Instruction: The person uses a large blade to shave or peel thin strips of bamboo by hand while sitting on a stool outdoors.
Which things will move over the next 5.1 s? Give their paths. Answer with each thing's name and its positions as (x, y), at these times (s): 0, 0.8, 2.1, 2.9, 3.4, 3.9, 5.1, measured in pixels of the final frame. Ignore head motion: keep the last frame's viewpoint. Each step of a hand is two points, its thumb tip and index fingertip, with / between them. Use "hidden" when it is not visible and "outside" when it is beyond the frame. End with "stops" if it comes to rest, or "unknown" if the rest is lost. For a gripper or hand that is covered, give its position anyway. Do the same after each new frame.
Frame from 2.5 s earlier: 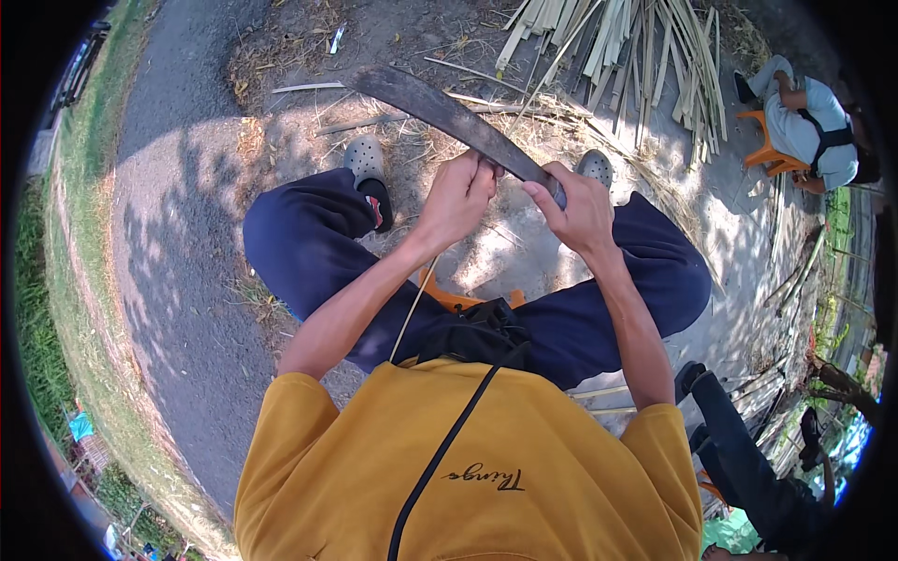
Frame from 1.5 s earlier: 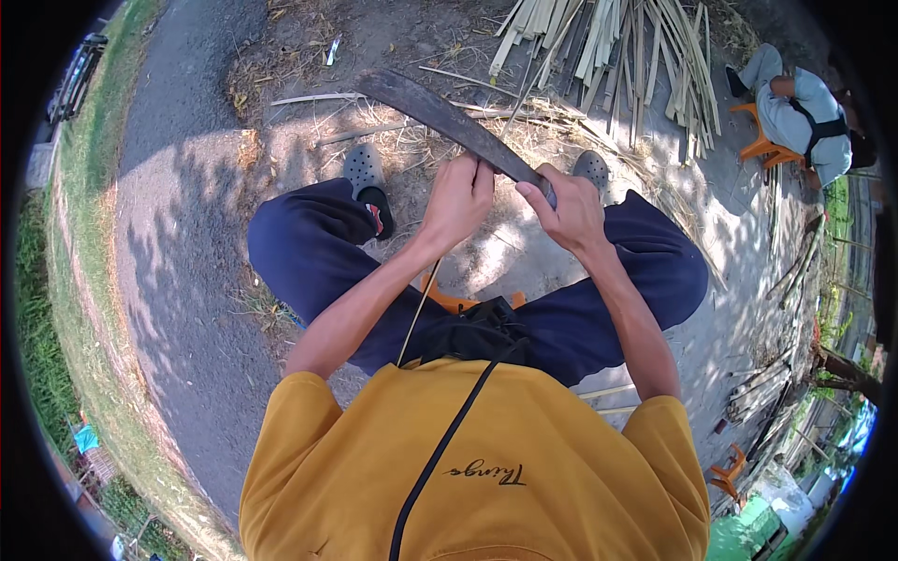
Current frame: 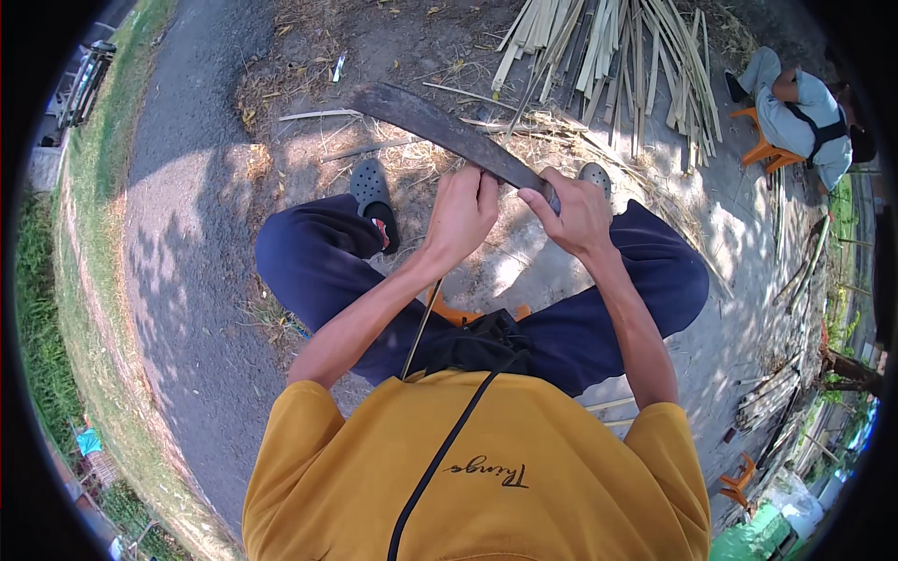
thin bamboo strip: (481, 187) (493, 189) (490, 193) (492, 192) (494, 189) (494, 190) (501, 184)
left hand: (491, 169)/(489, 179) (492, 184)/(499, 200) (492, 180)/(498, 208) (490, 185)/(494, 201) (491, 185)/(495, 214) (496, 183)/(499, 197) (500, 172)/(501, 196)
right hand: (520, 188)/(544, 185) (542, 204)/(552, 193) (522, 213)/(545, 200) (533, 212)/(550, 198) (535, 198)/(554, 189) stops

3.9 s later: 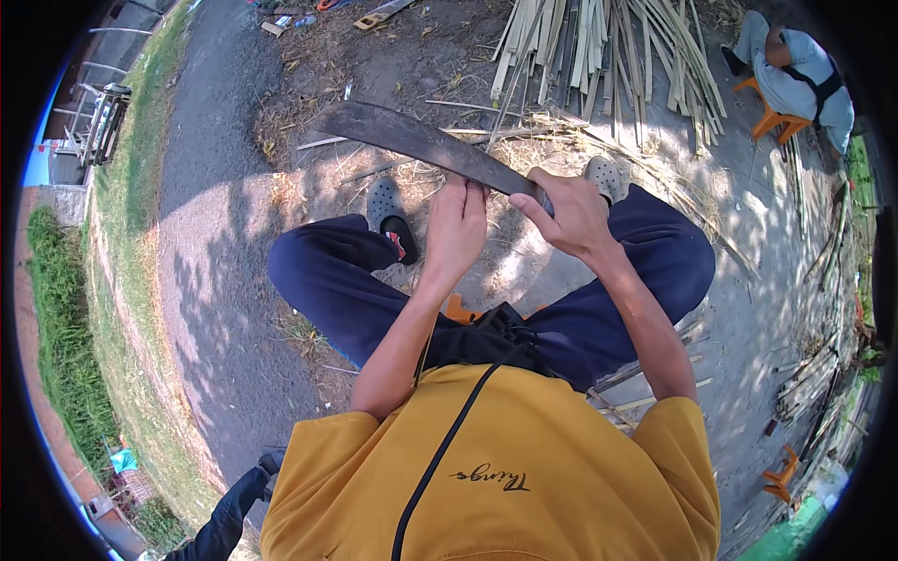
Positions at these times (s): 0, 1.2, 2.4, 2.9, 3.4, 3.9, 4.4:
large machete with wooden handle: (449, 153) (455, 148) (477, 122) (483, 106) (471, 126) (604, 69) (575, 100)
thin bamboo strip: (474, 185) (477, 178) (480, 182) (481, 186) (464, 216) (406, 283) (458, 220)
left hand: (474, 178)/(481, 191) (473, 167)/(479, 190) (471, 189)/(478, 216) (463, 220)/(468, 246) (447, 249)/(452, 271) (399, 294)/(409, 312) (451, 219)/(459, 240)
right hand: (514, 193)/(535, 183) (512, 193)/(535, 180) (529, 166)/(547, 153) (540, 156)/(556, 147) (530, 168)/(546, 157) (619, 98)/(595, 124) (597, 165)/(588, 138)

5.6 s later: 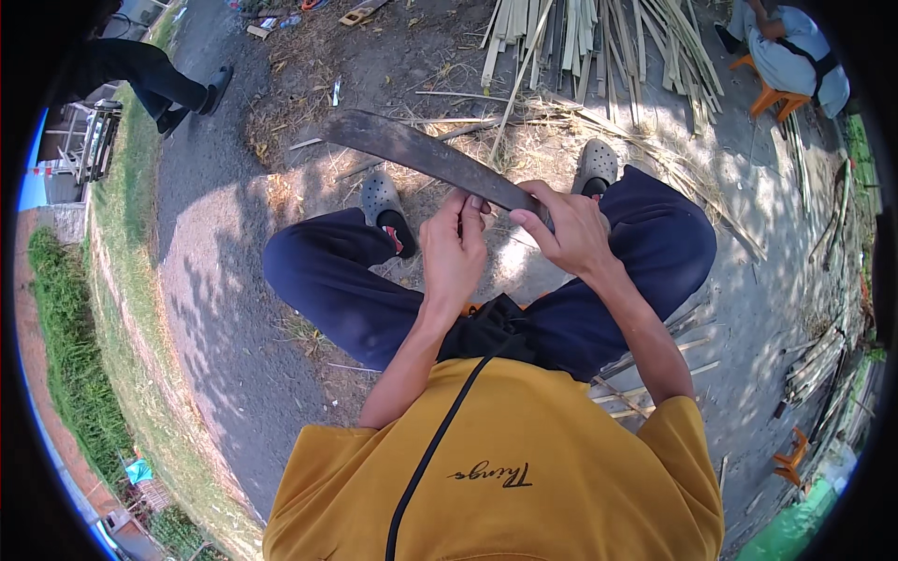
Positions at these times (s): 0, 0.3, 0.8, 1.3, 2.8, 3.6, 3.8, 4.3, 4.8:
large machete with wooden handle: (452, 165) (447, 173) (441, 170) (441, 170) (499, 101) (490, 106) (512, 88) (498, 103) (542, 80)
thin bamboo strip: (477, 199) (471, 201) (465, 198) (463, 199) (476, 227) (460, 241) (450, 260) (435, 282) (429, 278)
left hand: (471, 198)/(480, 206) (467, 203)/(474, 206) (460, 196)/(467, 194) (466, 196)/(471, 201) (459, 256)/(462, 267) (427, 302)/(431, 313) (420, 312)/(425, 323) (405, 338)/(411, 349) (391, 343)/(397, 355)
right hand: (514, 211)/(521, 184) (511, 211)/(520, 182) (506, 211)/(516, 181) (508, 207)/(518, 176) (546, 162)/(556, 152) (542, 161)/(549, 150) (552, 143)/(562, 144) (546, 154)/(552, 141) (562, 135)/(567, 136)

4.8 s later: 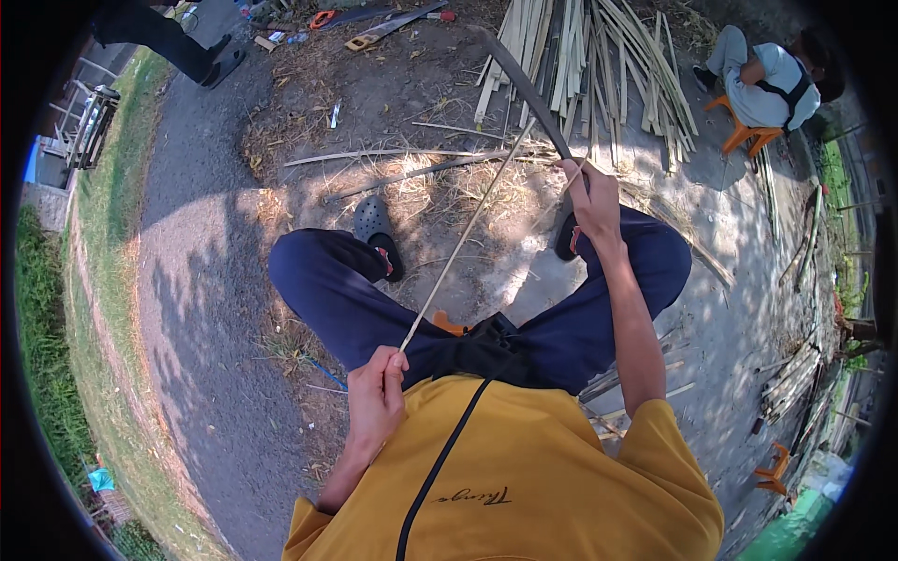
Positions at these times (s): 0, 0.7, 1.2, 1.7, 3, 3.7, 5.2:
large machete with wooden handle: (544, 118) (517, 108) (478, 161) (470, 162) (473, 159) (488, 133) (501, 128)
thin bamboo strip: (435, 289) (466, 201) (489, 193) (484, 197) (484, 193) (477, 204) (464, 224)
left hand: (396, 349)/(400, 362) (464, 194)/(476, 206) (488, 184)/(495, 201) (484, 195)/(487, 205) (480, 207)/(482, 209) (467, 214)/(471, 217) (454, 246)/(454, 249)
right hand: (560, 166)/(561, 168) (566, 168)/(573, 133) (524, 208)/(536, 181) (517, 209)/(528, 183) (519, 200)/(527, 180) (531, 180)/(540, 164) (539, 173)/(545, 165)

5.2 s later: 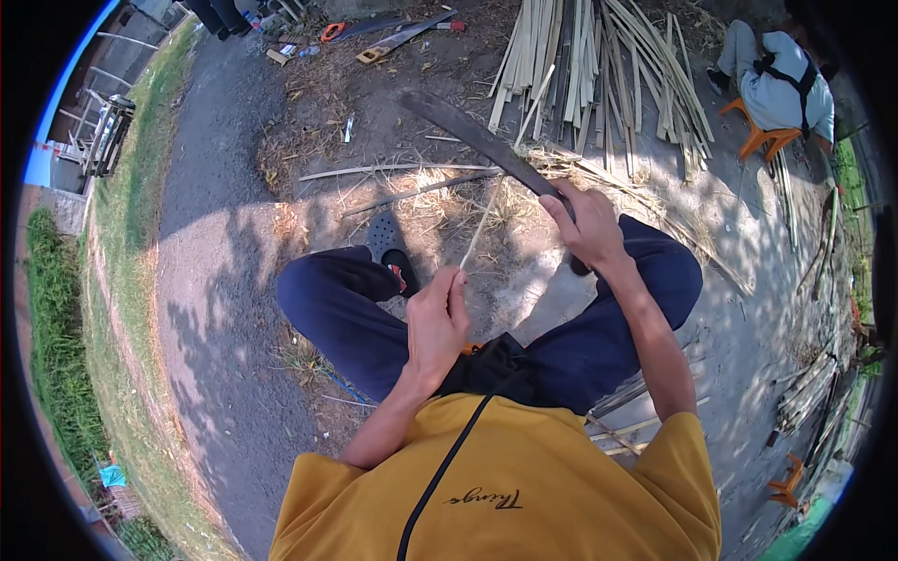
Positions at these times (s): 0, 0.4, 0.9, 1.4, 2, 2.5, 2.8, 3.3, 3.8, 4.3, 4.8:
large machete with wooden handle: (502, 154) (520, 145) (511, 171) (497, 187) (605, 137) (559, 198) (538, 212) (526, 215) (527, 225) stops
thin bamboo strip: (470, 250) (463, 253) (471, 258) (461, 267) (302, 175) (346, 162) (357, 211) (393, 203) (409, 123) (472, 104) (490, 117)
left hand: (460, 272)/(461, 275) (452, 277)/(450, 275) (456, 286)/(461, 290) (448, 287)/(448, 286) (327, 156)/(325, 156) (372, 147)/(367, 151) (373, 201)/(371, 203) (393, 201)/(393, 203) (401, 140)/(399, 112) (342, 128)/(325, 104) (322, 137)/(302, 136)
right hand: (545, 196)/(554, 186) (551, 195)/(559, 191) (553, 210)/(560, 201) (548, 220)/(553, 212) (594, 129)/(598, 140) (547, 213)/(558, 207) (531, 237)/(549, 221) (527, 225)/(547, 204) (569, 123)/(576, 123) (665, 139)/(666, 138) (673, 148)/(681, 150)

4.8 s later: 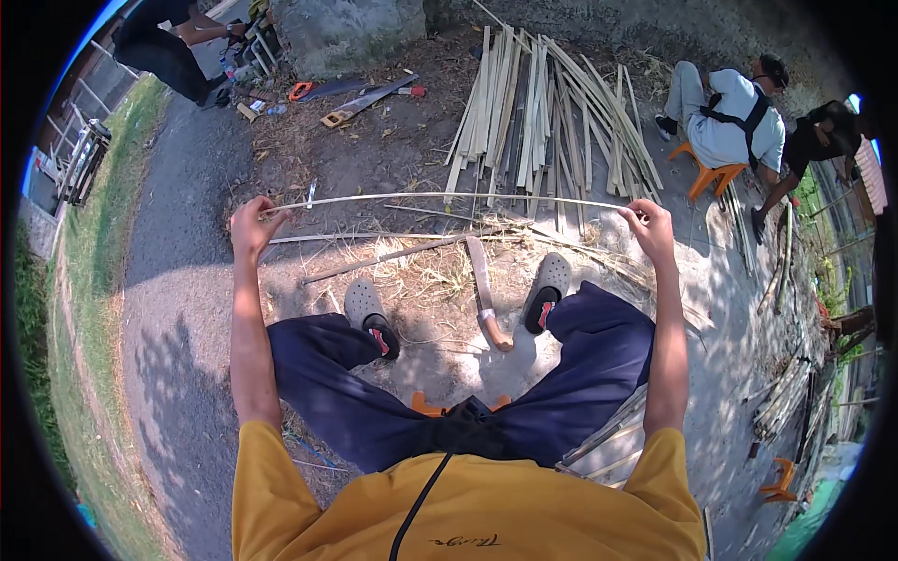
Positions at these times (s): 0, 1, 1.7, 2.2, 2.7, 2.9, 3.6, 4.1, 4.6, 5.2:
thin bamboo strip: (446, 195) (514, 193) (505, 220) (427, 231) (433, 233) (427, 234) (422, 197) (430, 176) (477, 172) (481, 142)
left hand: (288, 209)/(269, 206) (319, 192)/(293, 195) (294, 230)/(274, 233) (301, 256)/(289, 265) (307, 259)/(301, 269) (309, 249)/(301, 259) (314, 215)/(305, 225) (323, 209)/(309, 224) (334, 197)/(322, 210) (404, 253)/(397, 273)
right hand: (620, 209)/(628, 210) (649, 256)/(662, 257) (655, 270)/(659, 262) (483, 324)/(496, 313) (483, 318)/(498, 308) (475, 301)/(490, 296) (523, 346)/(533, 326) (519, 316)/(527, 306) (610, 312)/(617, 303) (518, 155)/(517, 164)

